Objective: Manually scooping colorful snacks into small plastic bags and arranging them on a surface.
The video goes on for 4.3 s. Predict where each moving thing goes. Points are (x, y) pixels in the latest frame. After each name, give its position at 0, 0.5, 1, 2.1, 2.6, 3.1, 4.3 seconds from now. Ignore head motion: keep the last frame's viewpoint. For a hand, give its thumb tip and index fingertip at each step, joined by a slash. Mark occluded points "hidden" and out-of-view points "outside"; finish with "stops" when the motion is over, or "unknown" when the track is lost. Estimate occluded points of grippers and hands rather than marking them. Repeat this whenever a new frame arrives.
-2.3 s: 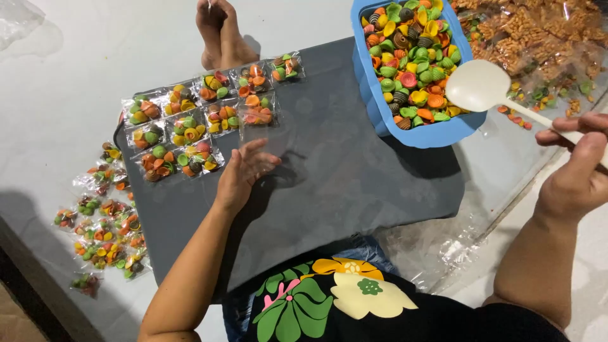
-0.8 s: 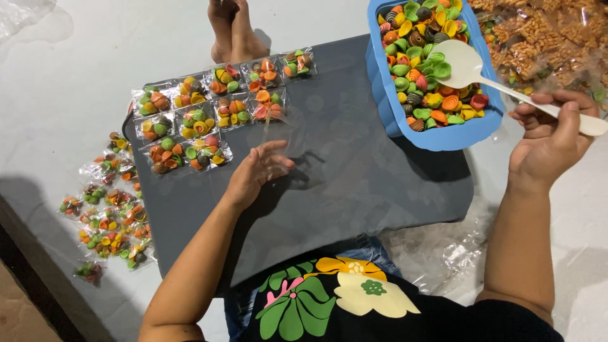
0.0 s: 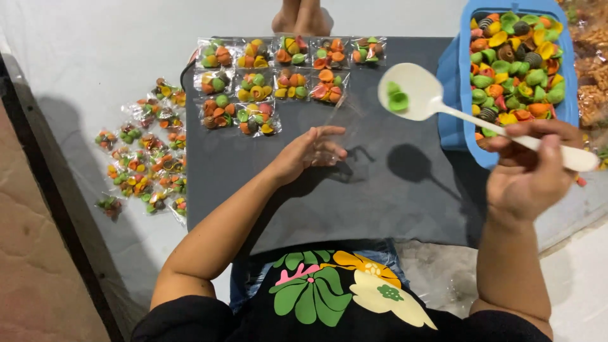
white plastic spoon: (451, 111) (417, 117) (604, 171) (550, 146) (544, 137) (559, 141) (433, 121)
small clear plastic bag with colorful snacks: (333, 141) (324, 146) (319, 141) (320, 138) (319, 139) (319, 140) (328, 152)
left hand: (313, 128)/(342, 132) (309, 125)/(343, 132) (302, 120)/(335, 126) (305, 118)/(335, 125) (305, 119)/(335, 126) (306, 120)/(335, 127) (317, 130)/(348, 137)
right hand: (554, 138)/(547, 124) (481, 175)/(482, 162) outside (581, 189)/(582, 179) (602, 176)/(604, 167) outside (520, 154)/(515, 144)

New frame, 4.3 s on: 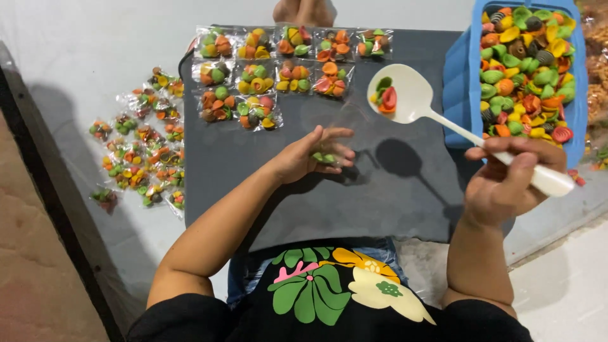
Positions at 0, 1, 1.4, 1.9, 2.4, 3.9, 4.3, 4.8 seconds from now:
white plastic spoon: (439, 118) (604, 131) (572, 145) (563, 130) (572, 126) (566, 123) (576, 127) (441, 118)
small clear plastic bag with colorful snacks: (330, 148) (325, 129) (326, 129) (325, 132) (326, 131) (328, 136) (331, 138) (334, 146)
left hand: (319, 125)/(350, 133) (327, 143)/(338, 112) (326, 152)/(338, 115) (326, 154)/(338, 119) (328, 153)/(340, 119) (329, 155)/(342, 122) (331, 157)/(345, 126) (332, 167)/(351, 136)
right hand: (529, 154)/(524, 144) outside outside outside outside outside outside (531, 142)/(525, 134)

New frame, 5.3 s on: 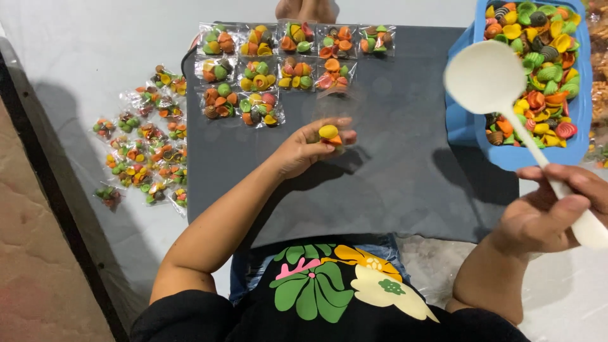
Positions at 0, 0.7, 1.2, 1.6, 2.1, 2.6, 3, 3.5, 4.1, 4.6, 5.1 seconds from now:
white plastic spoon: (513, 119) (570, 83) (525, 76) stops
left hand: (331, 151)/(345, 120) (324, 121)/(342, 113) (333, 138)/(344, 109) (332, 121)/(343, 107) (335, 126)/(343, 106) (348, 148)/(345, 106) (352, 146)/(346, 112) (348, 142)/(345, 112) (346, 136)/(344, 115) (345, 134)/(345, 113) (345, 140)/(341, 116)
right hand: (581, 199)/(580, 175) (516, 143)/(521, 127) (472, 169)/(507, 132) (353, 143)/(354, 113) (345, 139)/(345, 112) (345, 140)/(344, 120) (345, 140)/(344, 118) (344, 139)/(347, 116) (346, 137)/(346, 117) (346, 137)/(346, 117) (349, 133)/(352, 125)

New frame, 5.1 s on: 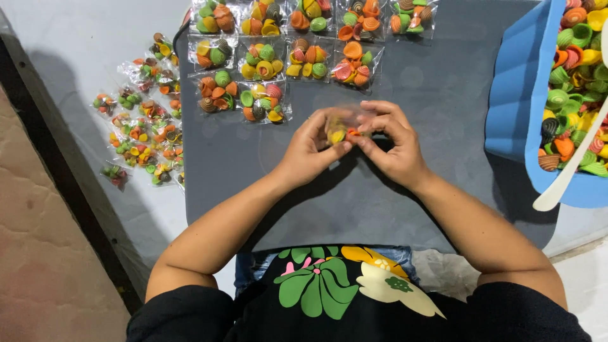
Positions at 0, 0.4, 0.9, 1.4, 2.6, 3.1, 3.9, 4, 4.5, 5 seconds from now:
small clear plastic bag with colorful snacks: (344, 131) (355, 136) (356, 142) (361, 149) (338, 94) (357, 100) (357, 102) (358, 103) (352, 103) (348, 106)
left hand: (351, 144)/(348, 115) (352, 142)/(355, 120) (346, 135)/(351, 122) (342, 134)/(347, 129) (340, 115)/(332, 91) (337, 107)/(319, 68) (338, 104)/(341, 98) (340, 107)/(340, 95) (342, 113)/(338, 101) (348, 121)/(341, 104)
right hand: (356, 137)/(360, 129) (361, 138)/(365, 128) (369, 138)/(370, 128) (371, 138)/(373, 135) (331, 132)/(338, 85) (356, 113)/(363, 82) (362, 116)/(367, 85) (363, 115)/(368, 83) stops

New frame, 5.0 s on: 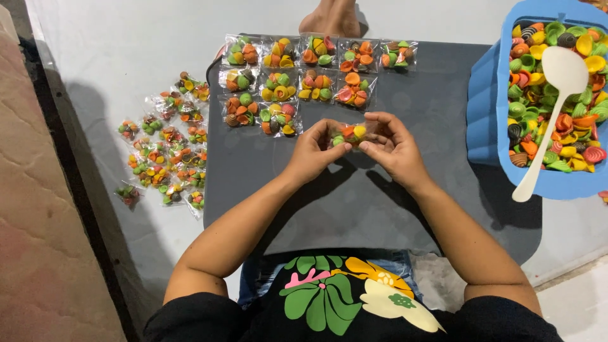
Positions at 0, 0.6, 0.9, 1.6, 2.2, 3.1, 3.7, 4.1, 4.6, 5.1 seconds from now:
small clear plastic bag with colorful snacks: (350, 135) (396, 84) (393, 82) (398, 85) stops
small empty clear plastic bag: hidden hidden hidden hidden hidden hidden (558, 162) (538, 166) (497, 182) outside
left hand: (350, 147)/(344, 133) (353, 140)/(347, 115) (352, 139)/(350, 116) (354, 142)/(357, 125) (338, 127)/(341, 114) (333, 121)/(337, 113) (331, 122)/(335, 114) (329, 123)/(332, 116) (332, 120)/(336, 116) (341, 124)/(348, 113)
right hand: (362, 144)/(368, 114) (409, 80)/(427, 62) (405, 83)/(410, 66) (449, 220)/(453, 206) (501, 230)/(513, 228) (506, 242)/(512, 236) (500, 168)/(499, 168) (511, 169)/(523, 164) (501, 182)/(498, 177) outside

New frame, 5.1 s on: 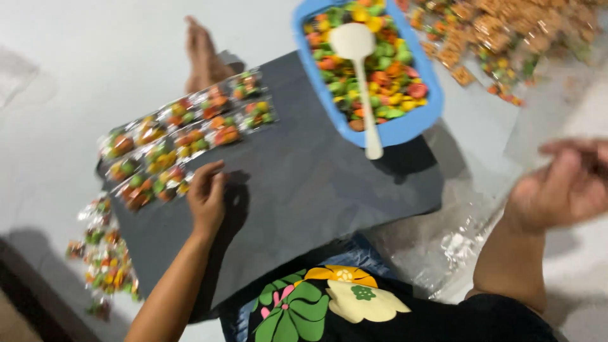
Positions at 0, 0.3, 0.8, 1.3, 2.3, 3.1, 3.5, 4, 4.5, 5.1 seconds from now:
small empty clear plastic bag: (541, 128) (268, 179) (223, 197) (230, 205) (217, 199) (201, 198) (223, 205) (219, 206) (213, 202) (224, 193)
left hand: (220, 177)/(221, 166) (230, 205)/(233, 173) (228, 191)/(228, 185) (234, 198)/(235, 198) (231, 208)/(217, 188) (192, 213)/(190, 174) (248, 224)/(240, 182) (209, 208)/(243, 188) (204, 204)/(239, 185) (207, 196)/(242, 178)
right hand: (559, 158)/(587, 153) (283, 189)/(288, 161) (238, 190)/(239, 162) (231, 188)/(223, 163) (238, 189)/(236, 187) (245, 191)/(225, 174) (244, 215)/(229, 209) outside (344, 256)/(339, 207) (368, 171)/(361, 153)

